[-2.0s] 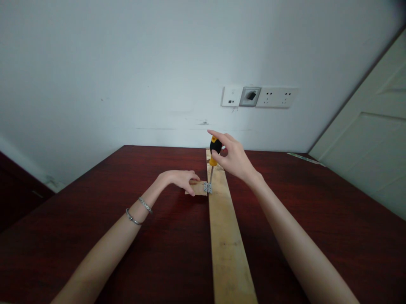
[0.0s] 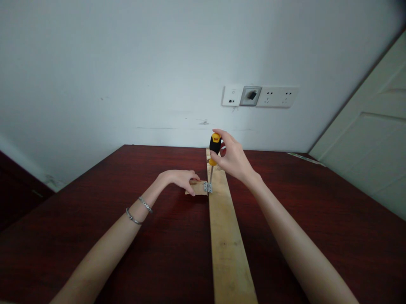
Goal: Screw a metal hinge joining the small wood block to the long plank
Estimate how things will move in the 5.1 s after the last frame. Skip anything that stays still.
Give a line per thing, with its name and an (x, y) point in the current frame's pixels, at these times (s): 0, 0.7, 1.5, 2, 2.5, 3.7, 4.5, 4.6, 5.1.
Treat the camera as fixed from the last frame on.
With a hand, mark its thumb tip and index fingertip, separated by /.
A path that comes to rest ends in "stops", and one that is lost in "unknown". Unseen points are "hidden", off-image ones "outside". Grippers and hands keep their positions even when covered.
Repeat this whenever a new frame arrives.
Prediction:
yellow and black screwdriver: (214, 156) (222, 150) (229, 145) stops
right hand: (214, 153)/(211, 131) (225, 145)/(224, 122) (233, 140)/(233, 115) (233, 140)/(234, 115) (234, 140)/(235, 114) (233, 141)/(234, 117) stops

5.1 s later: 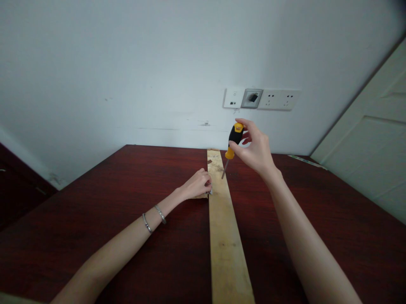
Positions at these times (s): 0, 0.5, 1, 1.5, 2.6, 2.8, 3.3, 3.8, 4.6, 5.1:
yellow and black screwdriver: (232, 149) (232, 150) (233, 150) (232, 150) (233, 151) (233, 150) (236, 153) (222, 162) (220, 164) (219, 164)
small silver screw: hidden hidden (194, 169) (144, 174) stops
left hand: (211, 185)/(209, 187) (211, 184)/(210, 186) (191, 169)/(192, 170) (149, 171)/(147, 172) (150, 176)/(143, 178) (153, 169)/(149, 168) (194, 185)/(198, 171) (201, 203)/(207, 183) stops
right hand: (234, 143)/(234, 121) (235, 144)/(235, 122) (235, 143)/(235, 122) (233, 144)/(234, 123) (233, 144)/(235, 123) (233, 143)/(236, 122) (238, 147)/(242, 126) (224, 155)/(226, 136) (220, 158)/(220, 137) (220, 158)/(221, 138)

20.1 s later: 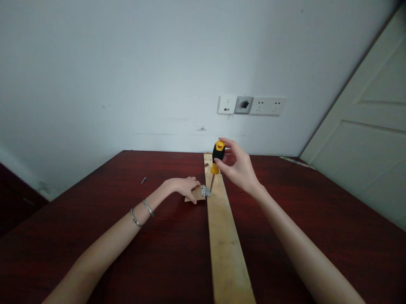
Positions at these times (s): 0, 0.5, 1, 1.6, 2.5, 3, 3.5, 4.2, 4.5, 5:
yellow and black screwdriver: (216, 165) (231, 157) (232, 156) (233, 157) (234, 157) (233, 157) (234, 157) (229, 154) (214, 152) (208, 157)
small silver screw: (209, 193) (209, 193) (209, 193) (210, 193) (167, 174) (156, 181) stops
left hand: (197, 206)/(200, 188) (210, 196)/(209, 194) unknown
right hand: (217, 160)/(218, 139) (233, 149)/(238, 127) (234, 149)/(240, 127) (235, 149)/(240, 127) (235, 149)/(241, 126) (233, 150)/(239, 127) (234, 150)/(240, 127) (231, 147)/(238, 125) (216, 147)/(221, 128) (209, 152)/(212, 135)

